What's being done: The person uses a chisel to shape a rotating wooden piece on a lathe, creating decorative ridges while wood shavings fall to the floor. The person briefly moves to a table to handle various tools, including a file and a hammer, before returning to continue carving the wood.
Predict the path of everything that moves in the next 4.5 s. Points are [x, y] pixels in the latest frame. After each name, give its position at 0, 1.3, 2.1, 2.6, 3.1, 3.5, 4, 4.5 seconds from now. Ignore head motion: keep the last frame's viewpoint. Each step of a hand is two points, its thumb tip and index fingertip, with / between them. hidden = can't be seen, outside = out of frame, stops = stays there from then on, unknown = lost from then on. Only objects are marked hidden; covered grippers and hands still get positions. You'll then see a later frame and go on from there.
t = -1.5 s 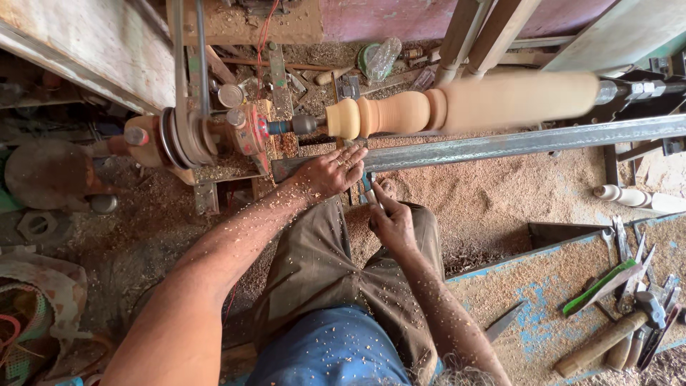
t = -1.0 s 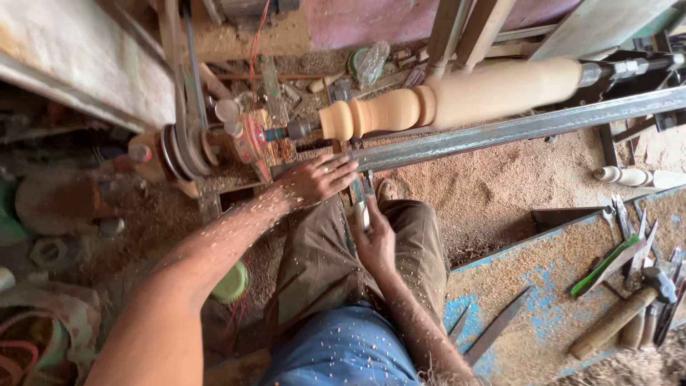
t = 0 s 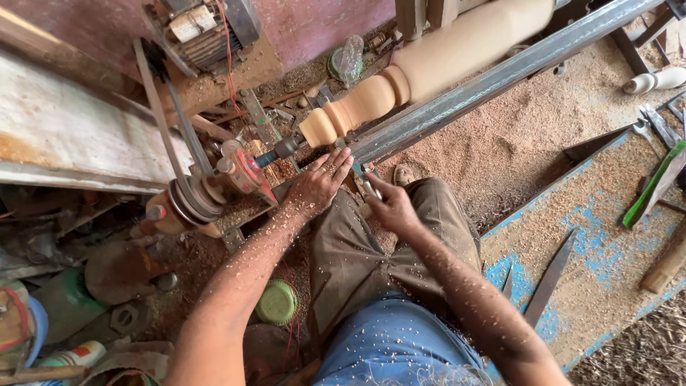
narrow blue-stained steel chisel: [359, 174] [604, 259] stops
dark flat pointed chisel: hidden [445, 292] [610, 285] [604, 284] stops
wide flat file with green edge: [658, 184] [658, 184] [658, 184] outside [586, 219] stops
hammer with wooden handle: [670, 263] [670, 263] [670, 263] [670, 263] outside outside [643, 264] [643, 264]
left hand: [339, 177]/[350, 156] [359, 251]/[351, 223] [380, 257]/[378, 246] [370, 236]/[366, 226] [442, 239]/[436, 208] [445, 236]/[443, 224] [442, 229]/[439, 219] [441, 228]/[440, 220]
right hand: [367, 197]/[367, 172] [527, 308]/[526, 315] [576, 294]/[582, 300] [609, 225]/[627, 226] [644, 237]/outside [647, 244]/[662, 231] [647, 252]/[656, 242] [662, 242]/[660, 238]

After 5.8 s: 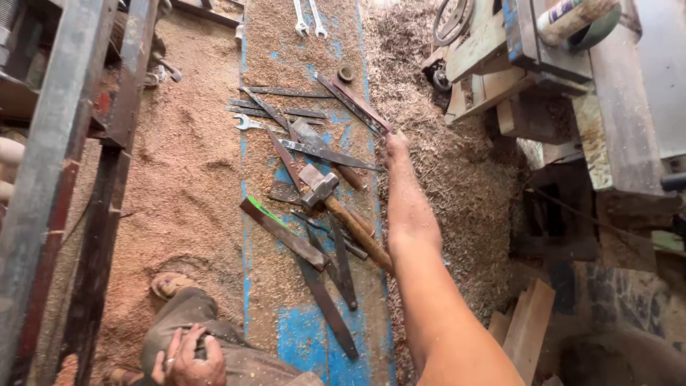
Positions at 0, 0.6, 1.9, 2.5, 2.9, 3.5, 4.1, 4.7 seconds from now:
long dark flat turning chisel: [352, 105] [339, 114] outside outside outside outside outside outside
rusty reddish flat chisel: [362, 104] [358, 117] stops
left hand: [206, 337]/[202, 328] [225, 327]/[221, 319] [129, 384]/outside outside outside outside outside outside
right hand: [384, 130]/[382, 126] [344, 132]/[351, 124] outside outside outside/[67, 383] outside outside outside

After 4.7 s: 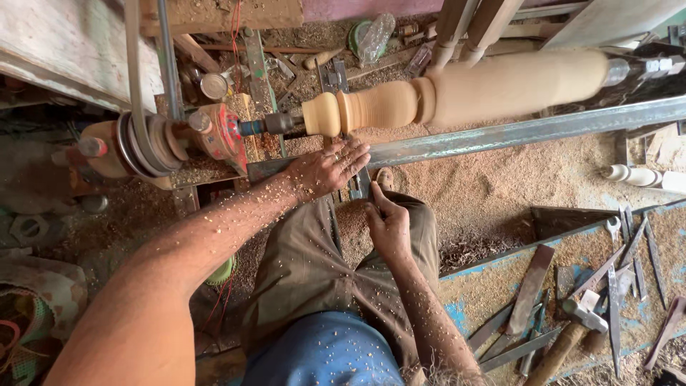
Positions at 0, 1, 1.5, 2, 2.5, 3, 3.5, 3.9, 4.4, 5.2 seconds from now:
long dark flat turning chisel: [364, 180] [360, 173] [368, 170] [367, 175] [351, 175] [364, 172] [359, 175] [353, 172] [371, 169] [370, 168]
left hand: [347, 167]/[367, 154] [343, 155]/[371, 145] [327, 142]/[350, 132] [343, 161]/[361, 145] [334, 157]/[361, 140] [335, 162]/[361, 142] [331, 152]/[363, 144] [337, 156]/[366, 140] [338, 153]/[365, 142] [338, 150]/[365, 140]
right hand: [366, 206]/[373, 182] [357, 200]/[369, 176] [377, 197]/[375, 180] [376, 201]/[375, 179] [345, 202]/[359, 179] [365, 194]/[374, 170] [355, 203]/[367, 179] [343, 199]/[359, 175] [380, 197]/[382, 177] [381, 198]/[381, 179]

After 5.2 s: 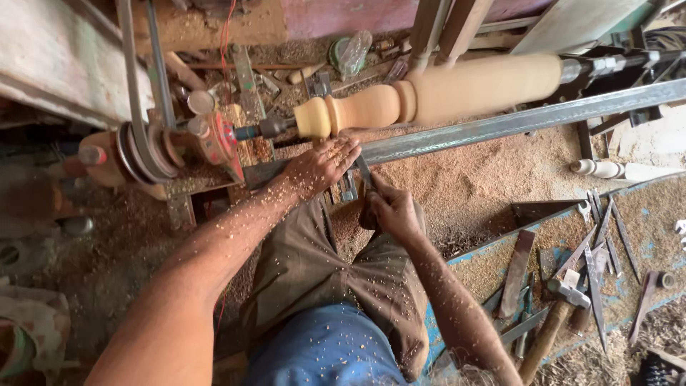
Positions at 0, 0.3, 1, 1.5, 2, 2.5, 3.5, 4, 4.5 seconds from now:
long dark flat turning chisel: [363, 172] [368, 170] [369, 168] [355, 173] [349, 178] [329, 189] [331, 184] [333, 183] [317, 193]
left hand: [332, 158]/[357, 147] [334, 161]/[357, 148] [337, 163]/[353, 149] [334, 161]/[350, 147] [336, 163]/[351, 148] [305, 178]/[328, 166] [305, 176]/[324, 161] [309, 172]/[323, 161] [307, 178]/[321, 163]
right hand: [375, 199]/[374, 181] [381, 193]/[376, 175] [385, 190]/[376, 173] [360, 200]/[364, 177] [351, 204]/[354, 186] [328, 219]/[336, 195] [343, 215]/[345, 190] [349, 211]/[344, 187] [313, 220]/[324, 196]

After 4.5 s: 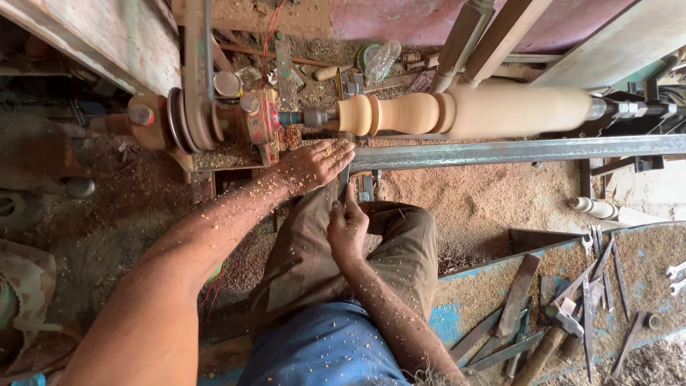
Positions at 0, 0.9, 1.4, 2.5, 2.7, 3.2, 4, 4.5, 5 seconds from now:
long dark flat turning chisel: [343, 180] [346, 179] [348, 180] [352, 183] [355, 180] [357, 178] [335, 185] [341, 180] [344, 178]
right hand: [336, 206]/[348, 184] [341, 209]/[351, 185] [339, 208]/[353, 185] [353, 209]/[361, 187] [356, 208]/[363, 187] [362, 206]/[365, 184] [323, 204]/[340, 183] [331, 205]/[347, 183] [340, 203]/[352, 182]

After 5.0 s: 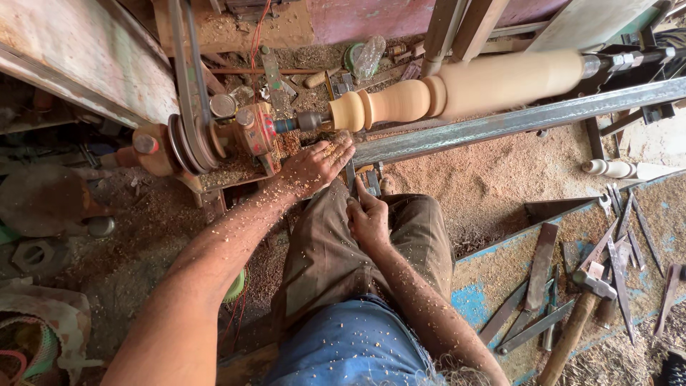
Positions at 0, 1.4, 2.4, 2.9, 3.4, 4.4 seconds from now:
long dark flat turning chisel: [349, 176] [349, 176] [353, 176] [358, 175] [365, 168] [370, 206]
left hand: [333, 163]/[352, 144] [334, 161]/[355, 146] [335, 163]/[358, 146] [335, 162]/[357, 147] [338, 158]/[351, 144] [354, 195]/[370, 176]
right hand: [349, 201]/[358, 179] [342, 201]/[352, 179] [349, 203]/[359, 180] [360, 202]/[364, 178] [380, 190]/[374, 168] [382, 226]/[367, 225]

